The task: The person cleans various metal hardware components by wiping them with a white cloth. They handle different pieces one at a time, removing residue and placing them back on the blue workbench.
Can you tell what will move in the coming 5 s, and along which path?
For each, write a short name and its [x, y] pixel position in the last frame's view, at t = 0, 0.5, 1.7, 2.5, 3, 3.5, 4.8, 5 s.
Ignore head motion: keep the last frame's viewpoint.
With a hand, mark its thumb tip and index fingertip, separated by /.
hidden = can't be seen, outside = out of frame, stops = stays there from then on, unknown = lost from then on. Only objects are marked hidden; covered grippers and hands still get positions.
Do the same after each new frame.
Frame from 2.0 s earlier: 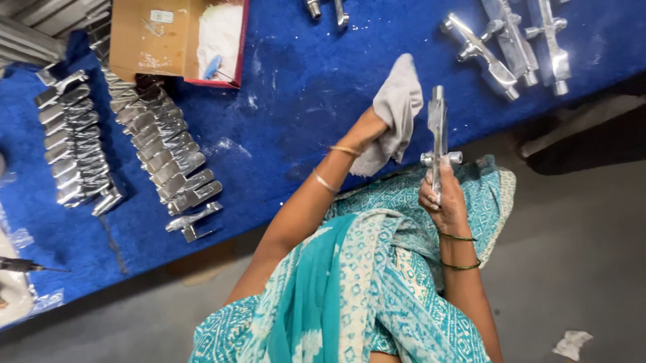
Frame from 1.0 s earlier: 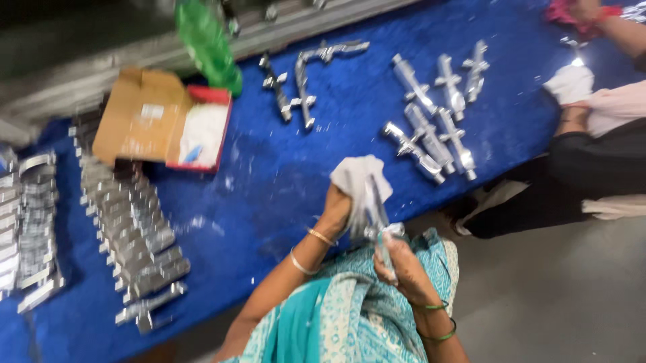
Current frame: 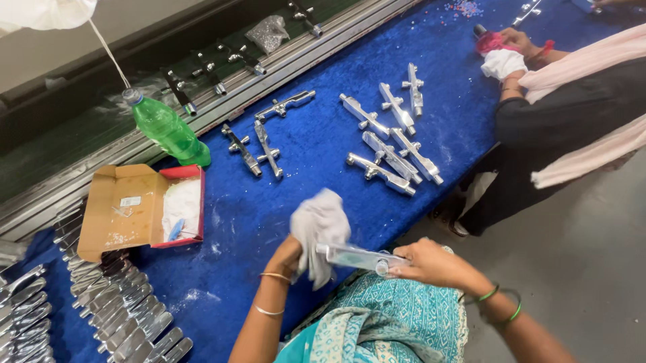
white cloth: [320, 230] [336, 248] [317, 216] [314, 218] [323, 236] [323, 257] [303, 224] [254, 207]
chrome faucet body: [365, 259] [346, 197] [323, 216] [323, 242] [339, 242] [344, 250] [399, 145] [399, 145]
left hand: [324, 231]/[331, 223] [341, 234]/[347, 231] [329, 221]/[306, 210] [318, 218]/[311, 208] [322, 229]/[329, 229] [329, 249]/[332, 255] [289, 212]/[297, 213] [244, 201]/[246, 199]
right hand: [392, 273]/[399, 266] [389, 178]/[381, 178] [344, 243]/[347, 238] [343, 260]/[349, 242] [375, 264]/[372, 240] [389, 266]/[378, 245] [361, 192]/[361, 175] [337, 224]/[337, 210]

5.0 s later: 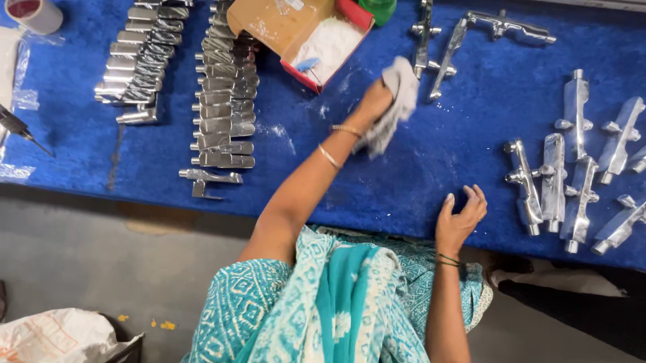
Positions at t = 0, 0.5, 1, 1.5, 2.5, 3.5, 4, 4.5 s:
white cloth: [397, 99] [390, 63] [393, 163] [407, 120] [435, 134] [415, 141] [421, 139] [408, 119]
chrome faucet body: [423, 33] [422, 19] [398, 148] [440, 165] [467, 177] [454, 184] [446, 180] [438, 170]
left hand: [396, 85]/[397, 84] [428, 35]/[417, 36] [398, 158]/[387, 152] [408, 132]/[408, 120] [439, 162]/[448, 126] [420, 172]/[437, 149] [423, 168]/[436, 141] [423, 144]/[429, 115]
right hand: [450, 196]/[466, 187] [456, 199]/[462, 191] [427, 189]/[429, 189] [409, 193]/[421, 199] [412, 199]/[422, 208] stops

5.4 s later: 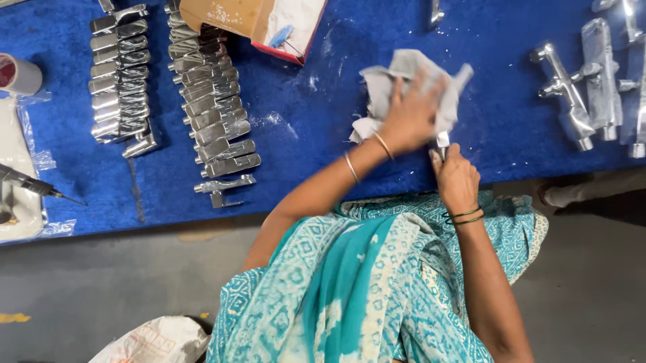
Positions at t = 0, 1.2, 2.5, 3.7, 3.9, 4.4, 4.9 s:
white cloth: [414, 89] [421, 109] [497, 63] [508, 80] [515, 90] [475, 132] [517, 179]
chrome faucet body: [442, 138] hidden [484, 133] [500, 141] [510, 149] [524, 139] [560, 130]
left hand: [442, 122]/[442, 86] [431, 144]/[444, 116] [498, 85]/[493, 53] [507, 73]/[515, 69] [504, 122]/[504, 71] [481, 134]/[493, 123] [511, 180]/[522, 160]
right hand: [433, 153]/[450, 157] [428, 164]/[442, 165] [469, 159]/[472, 158] [477, 188]/[480, 186] [491, 185]/[491, 188] [545, 181]/[528, 171] outside/[621, 181]

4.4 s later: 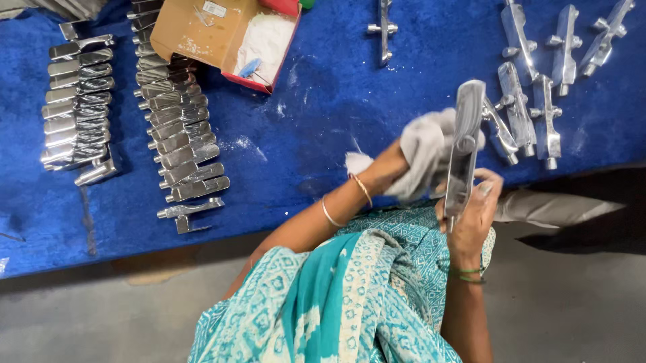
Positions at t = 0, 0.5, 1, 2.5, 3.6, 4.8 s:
white cloth: [424, 149] [461, 188] [452, 196] [451, 197] [435, 205] [445, 186]
chrome faucet body: [463, 151] [489, 146] [494, 184] [504, 190] [487, 204] [489, 198]
left hand: [429, 150]/[438, 141] [456, 189]/[463, 172] [452, 192]/[458, 188] [459, 205]/[472, 187] [444, 202]/[452, 193] [451, 201]/[454, 191]
right hand: [483, 185]/[469, 179] [555, 164]/[536, 185] [559, 131]/[550, 130] [582, 141]/[565, 133] [567, 152]/[542, 136] [530, 167]/[533, 158]

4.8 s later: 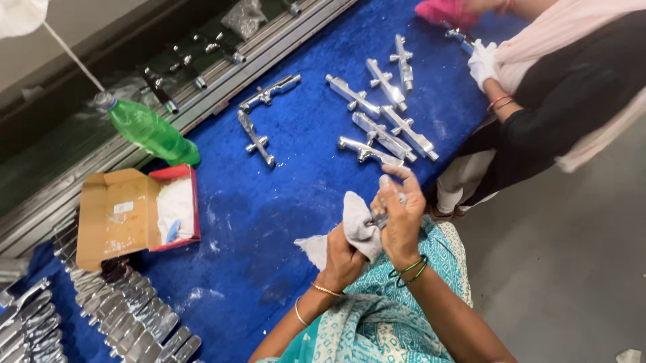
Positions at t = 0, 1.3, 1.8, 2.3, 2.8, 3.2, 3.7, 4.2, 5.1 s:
white cloth: [358, 227] [355, 267] [366, 248] [366, 250] [353, 244] [354, 243] [336, 197] [328, 215] [334, 221]
chrome faucet body: [382, 216] [376, 231] [374, 219] [371, 213] [359, 185] [363, 203] [356, 233] [373, 241] [361, 242]
left hand: [371, 234]/[369, 225] [374, 261]/[383, 246] [372, 238]/[381, 228] [381, 235]/[386, 232] [363, 231]/[366, 223] [355, 224]/[355, 221] [348, 210]/[332, 188] [334, 234]/[335, 213] [341, 225]/[335, 204]
right hand: [383, 178]/[383, 170] [391, 158]/[377, 151] [380, 146]/[370, 147] [367, 153]/[361, 156] [367, 190]/[352, 185] [361, 212]/[350, 202] [355, 236]/[351, 239] [373, 245]/[368, 253] [366, 250]/[364, 251]

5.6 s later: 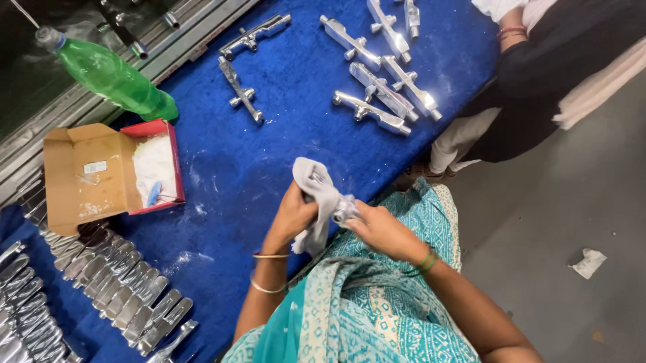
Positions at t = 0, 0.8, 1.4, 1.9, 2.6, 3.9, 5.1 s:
white cloth: [315, 200] [324, 180] [316, 224] [326, 174] [324, 196] [283, 171] [329, 145]
chrome faucet body: [343, 209] [354, 208] [358, 233] [357, 205] [357, 219] [445, 51] hidden
chrome faucet body: [255, 34] [255, 34] [255, 34] hidden hidden hidden [297, 140]
left hand: [327, 197]/[321, 176] [330, 176]/[332, 168] [324, 210]/[326, 219] [323, 170]/[326, 172] [324, 198]/[325, 199] [285, 161]/[283, 163] [359, 165]/[355, 140]
right hand: [349, 223]/[349, 216] [364, 221]/[357, 228] [373, 251]/[375, 229] [364, 229]/[370, 206] [368, 239]/[371, 213] [453, 81]/[457, 64] [357, 181]/[369, 176]

